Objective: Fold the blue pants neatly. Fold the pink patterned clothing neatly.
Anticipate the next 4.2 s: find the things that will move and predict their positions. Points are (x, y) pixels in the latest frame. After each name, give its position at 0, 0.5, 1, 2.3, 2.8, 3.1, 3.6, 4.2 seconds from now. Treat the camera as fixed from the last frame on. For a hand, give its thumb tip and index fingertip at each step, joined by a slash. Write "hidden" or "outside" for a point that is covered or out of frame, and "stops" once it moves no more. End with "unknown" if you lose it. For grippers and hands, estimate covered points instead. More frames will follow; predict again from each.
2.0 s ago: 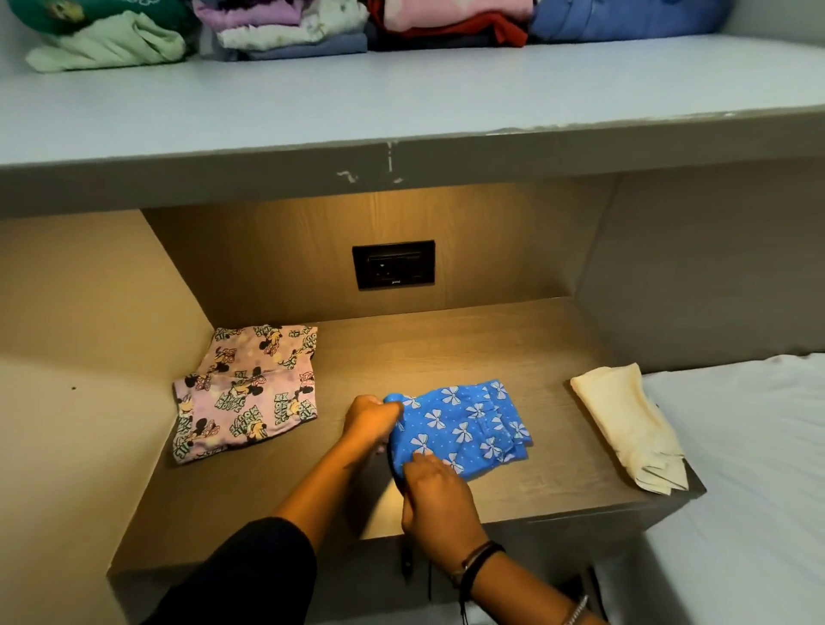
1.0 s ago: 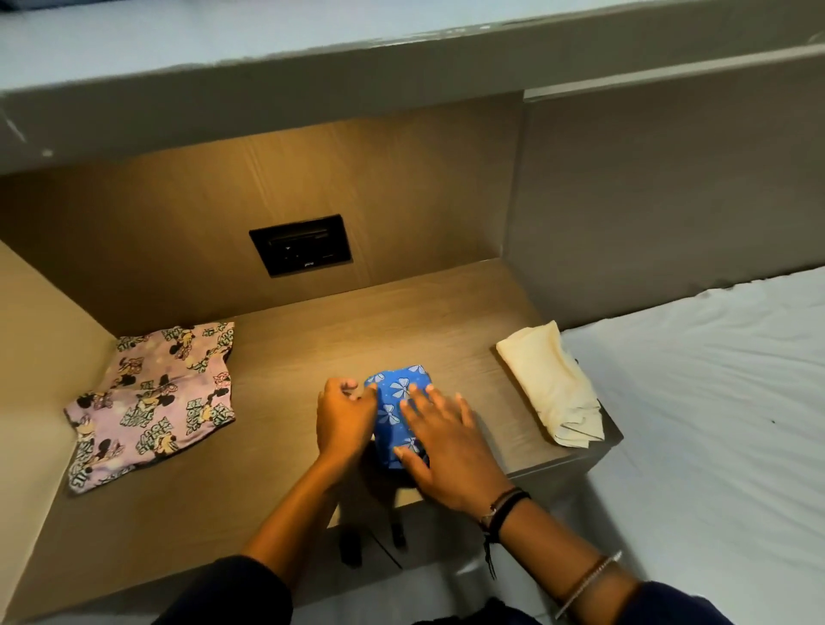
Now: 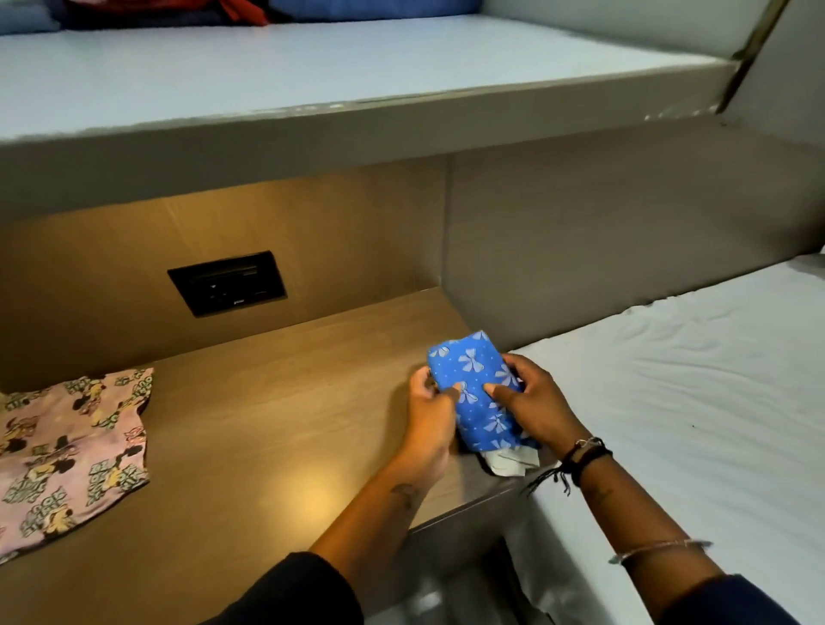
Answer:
blue floral pants: (477, 390) (474, 400) (489, 403) stops
pink Minnie Mouse patterned clothing: (67, 451) (67, 451) (67, 451) (202, 533) (226, 611) (241, 475) (275, 466) (290, 459)
left hand: (460, 387)/(445, 365) (474, 411)/(466, 373) (229, 456)/(221, 424) outside outside/(2, 549) (106, 448)/(118, 441) (248, 549)/(253, 514) (192, 503)/(199, 473)
right hand: (486, 385)/(490, 361) (487, 414)/(480, 378) (361, 423)/(376, 383) (241, 598)/(233, 590) (193, 502)/(179, 497) (244, 409)/(237, 413) (325, 434)/(315, 432) outside/(207, 537)

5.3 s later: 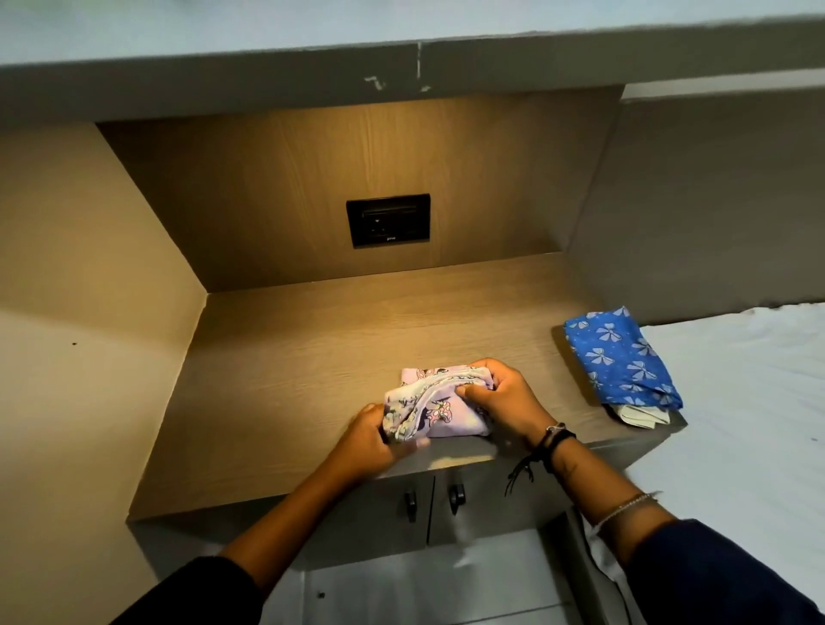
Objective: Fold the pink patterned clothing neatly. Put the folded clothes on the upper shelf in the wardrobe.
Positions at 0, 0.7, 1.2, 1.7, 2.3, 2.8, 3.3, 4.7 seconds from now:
blue floral pants: (621, 361) (621, 361) (621, 361) (621, 361) (660, 435) (656, 502) outside outside
pink Minnie Mouse patterned clothing: (438, 402) (424, 387) (469, 424) (617, 345) (626, 368) (608, 398) outside outside
cream folded cloth: (641, 415) (641, 415) (641, 415) (641, 415) (628, 448) (607, 508) outside outside
left hand: (430, 444)/(412, 408) (393, 376)/(369, 391) (457, 414)/(460, 417) (611, 345)/(594, 343) (636, 364)/(621, 373) (625, 405)/(598, 373) outside outside
right hand: (461, 391)/(465, 383) (437, 392)/(436, 368) (463, 420)/(472, 418) (619, 343)/(630, 337) (639, 359)/(616, 373) (629, 386)/(588, 370) outside outside

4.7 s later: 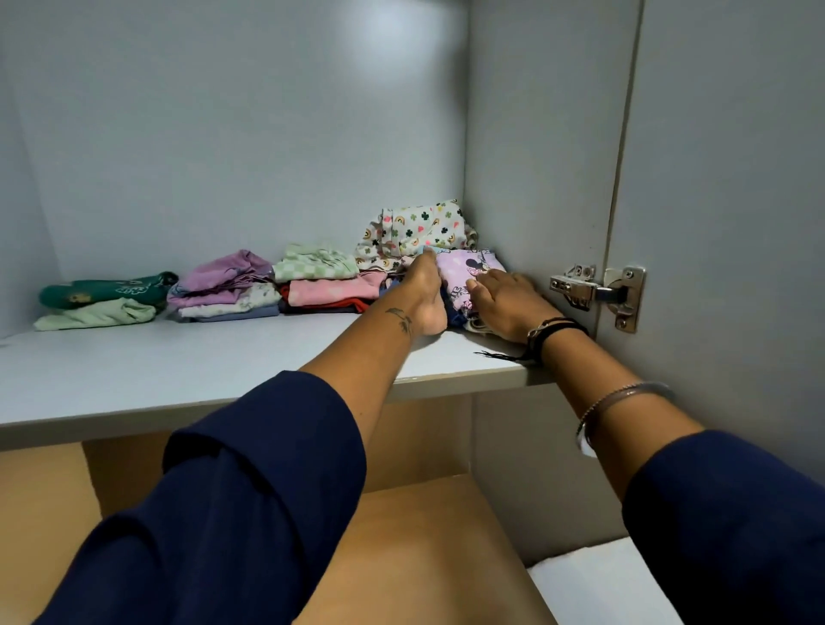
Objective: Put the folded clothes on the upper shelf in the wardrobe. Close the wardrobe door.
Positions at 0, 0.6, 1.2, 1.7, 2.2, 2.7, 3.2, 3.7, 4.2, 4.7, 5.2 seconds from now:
blue floral pants: (454, 313) hidden hidden hidden hidden hidden (507, 323) hidden hidden hidden hidden
pink Minnie Mouse patterned clothing: (467, 277) (448, 274) (448, 274) (448, 274) (448, 274) (448, 274) (448, 274) hidden hidden hidden hidden
wooden wardrobe door with black handle: (728, 219) (728, 219) (728, 219) (728, 219) (728, 219) (728, 219) (728, 219) (728, 219) outside (623, 72) (471, 81)
right hand: (475, 283)/(475, 286) outside unknown

